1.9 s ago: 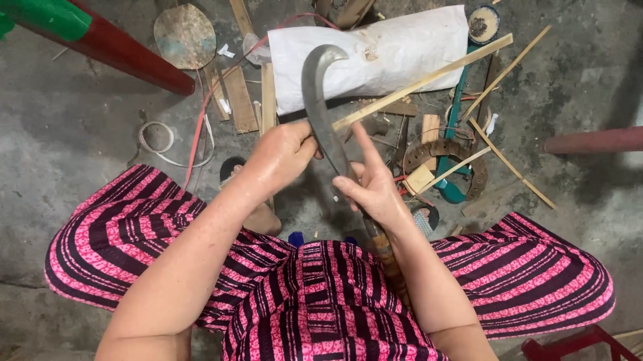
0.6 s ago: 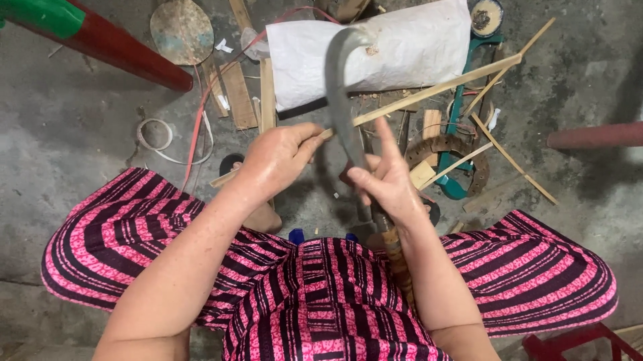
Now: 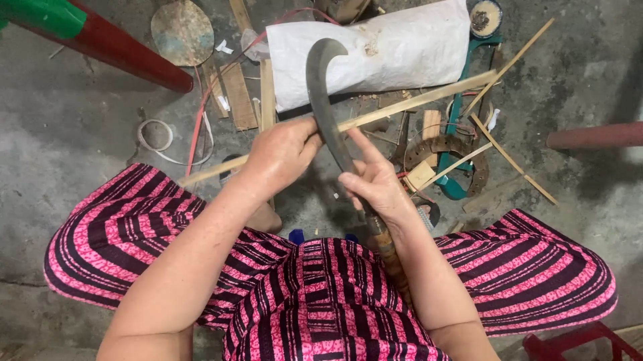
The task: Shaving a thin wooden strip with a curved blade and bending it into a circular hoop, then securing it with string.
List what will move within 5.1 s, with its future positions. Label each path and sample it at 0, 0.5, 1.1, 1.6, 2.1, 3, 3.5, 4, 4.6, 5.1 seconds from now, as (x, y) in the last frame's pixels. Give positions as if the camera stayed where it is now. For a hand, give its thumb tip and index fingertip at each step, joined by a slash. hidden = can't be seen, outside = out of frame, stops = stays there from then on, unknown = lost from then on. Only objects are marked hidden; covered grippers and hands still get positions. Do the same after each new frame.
curved billhook knife with wooden handle: (373, 220) (376, 221) (376, 219) (377, 218) (383, 215) (376, 220) (382, 217) (377, 220) (409, 206) (361, 196)
thin flexible bamboo strip: (344, 126) (338, 127) (345, 124) (324, 130) (321, 133) (319, 131) (318, 132) (319, 131) (285, 130) (214, 58)
left hand: (319, 138)/(319, 138) (323, 133)/(318, 143) (330, 156)/(316, 152) (344, 142)/(312, 148) (343, 143)/(315, 144) (319, 136)/(315, 142) (323, 134)/(332, 133) (324, 139)/(320, 140) (317, 123)/(311, 131) (212, 42)/(202, 1)
right hand: (341, 178)/(353, 128) (344, 176)/(359, 121) (343, 178)/(357, 124) (346, 176)/(360, 122) (357, 163)/(367, 116) (344, 179)/(362, 122) (353, 172)/(370, 116) (345, 182)/(362, 124) (398, 148)/(418, 101) (332, 162)/(342, 130)

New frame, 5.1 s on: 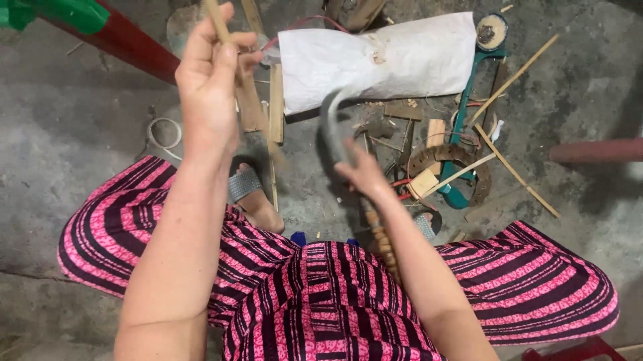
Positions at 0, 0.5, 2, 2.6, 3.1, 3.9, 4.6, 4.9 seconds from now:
curved billhook knife with wooden handle: (366, 203) (363, 215) (382, 214) stops
thin flexible bamboo strip: (234, 62) (287, 92) (346, 119) (398, 193) (404, 211) (400, 197) (394, 138) (404, 124)
left hand: (233, 48)/(226, 9) (248, 51)/(240, 23) (201, 47)/(233, 62) (320, 51)/(334, 119) (384, 100)/(381, 137) (392, 197)/(364, 214) (388, 209)/(361, 197) (390, 193)/(374, 181)
right hand: (338, 168)/(349, 137) (341, 170)/(360, 115) (515, 129)/(499, 114) (528, 125)/(483, 149) (496, 152)/(453, 174) (419, 204)/(403, 206) (396, 208)/(388, 205) (405, 196)/(396, 194)

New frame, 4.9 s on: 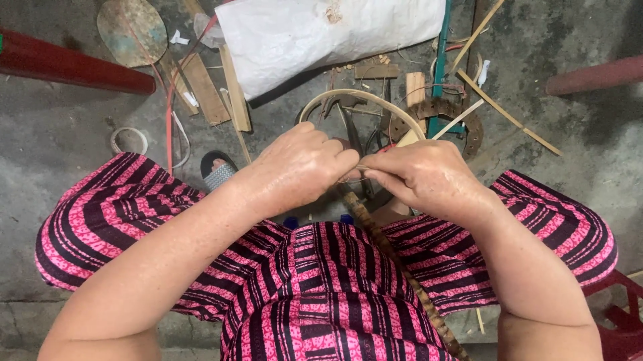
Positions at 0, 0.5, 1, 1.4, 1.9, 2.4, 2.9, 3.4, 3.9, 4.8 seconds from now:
thin flexible bamboo strip: (360, 94) (360, 59) (389, 96) (387, 92) (366, 162) (354, 209) (350, 205) (357, 130) (349, 114) (289, 38)
left hand: (357, 172)/(341, 162) (358, 164)/(338, 161) (383, 199)/(364, 198) (389, 201)/(372, 198) (340, 102)/(345, 132) (357, 131)/(352, 162) (356, 140)/(351, 163) (352, 160)/(340, 180) (342, 163)/(334, 177) outside
right hand: (371, 174)/(364, 172) (476, 127)/(460, 61) (462, 94)/(391, 134) (450, 99)/(429, 144) (406, 100)/(415, 104) (375, 138)/(361, 130) (365, 150)/(358, 139) (368, 164)/(357, 170) (355, 167)/(350, 172) (422, 69)/(419, 58)

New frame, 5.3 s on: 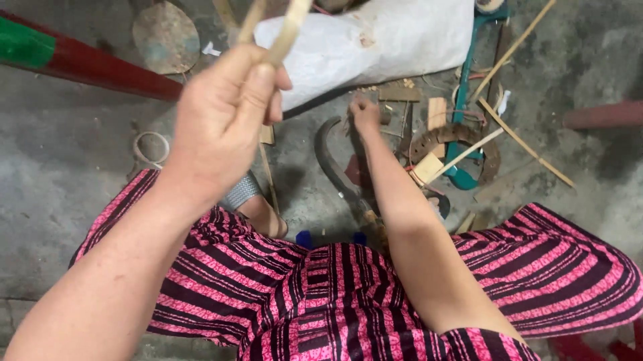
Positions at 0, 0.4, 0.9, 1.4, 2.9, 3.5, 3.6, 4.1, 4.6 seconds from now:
thin flexible bamboo strip: (286, 15) outside (443, 16) (501, 72) (449, 85) (445, 68) (444, 61) (441, 72) (439, 73)
pink plastic string: hidden (373, 80) (413, 116) (452, 124) (418, 139) (418, 135) (418, 137) (421, 198) (425, 211)
left hand: (271, 73)/(289, 88) (297, 73)/(313, 92) (380, 99)/(397, 117) (383, 122)/(404, 147) (392, 136)/(410, 159) (394, 141)/(404, 163) (393, 140)/(405, 158) (386, 136)/(392, 160) (390, 139)/(395, 156)
right hand: (353, 105)/(353, 103) (380, 87)/(379, 72) (421, 125)/(423, 116) (458, 129)/(458, 122) (418, 143)/(416, 142) (420, 135)/(416, 139) (418, 134)/(411, 143) (409, 134)/(404, 136) (413, 135)/(407, 138)

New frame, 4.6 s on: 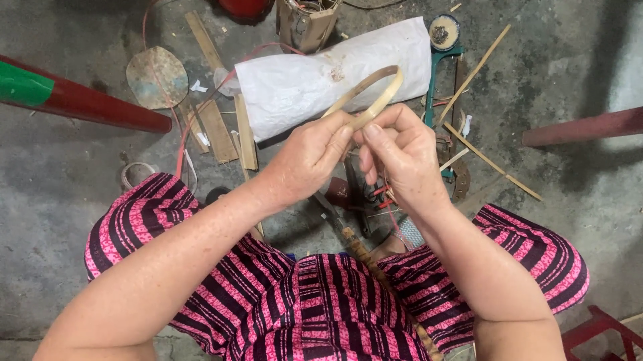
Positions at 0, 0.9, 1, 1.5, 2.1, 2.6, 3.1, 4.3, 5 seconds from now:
thin flexible bamboo strip: (384, 71) (380, 79) (378, 77) (363, 62) (340, 38) (348, 47) (353, 32) (356, 69) (359, 99)
pink plastic string: (387, 191) (382, 186) (382, 187) (382, 186) (381, 179) (374, 177) (372, 179) (362, 180) (371, 125)
left hand: (349, 127)/(357, 144) (351, 128)/(354, 150) (349, 126)/(351, 149) (352, 128)/(352, 145) (354, 134)/(353, 128) (349, 133)/(345, 142) (344, 140)/(347, 120) (349, 123)/(342, 144) (324, 111)/(323, 147)
right hand: (370, 125)/(367, 129) (371, 125)/(363, 120) (371, 125)/(363, 120) (375, 125)/(367, 121) (377, 123)/(369, 122) (370, 132)/(368, 123) (369, 130)/(368, 124) (362, 127)/(358, 110) (383, 131)/(374, 129)

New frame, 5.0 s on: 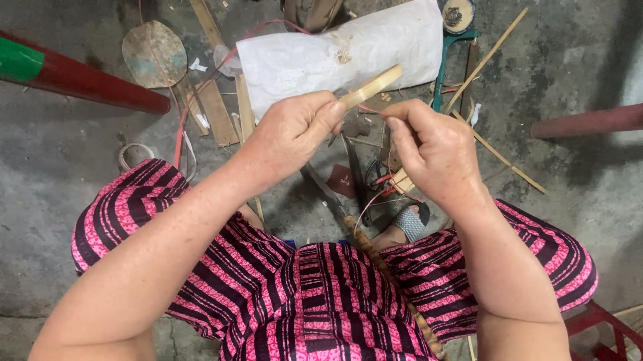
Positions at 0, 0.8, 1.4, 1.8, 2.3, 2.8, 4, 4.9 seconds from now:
thin flexible bamboo strip: (372, 86) (346, 93) (332, 110) (365, 119) (359, 107) (335, 121) (375, 105) (342, 120)
pink plastic string: (382, 114) (365, 151) (356, 128) (347, 97) (352, 132) (363, 124) (340, 124) (369, 130)
left hand: (334, 98)/(331, 136) (358, 170)/(347, 171) (360, 159)/(375, 151) (334, 105)/(349, 97) (332, 116)/(342, 110) (353, 157)/(352, 151) (327, 106)/(341, 98) (357, 148)/(351, 152)
right hand: (394, 121)/(385, 118) (369, 130)/(361, 134) (364, 114)/(358, 122) (344, 139)/(346, 112) (363, 144)/(353, 144) (375, 112)/(372, 118) (335, 145)/(325, 130) (383, 117)/(376, 113)

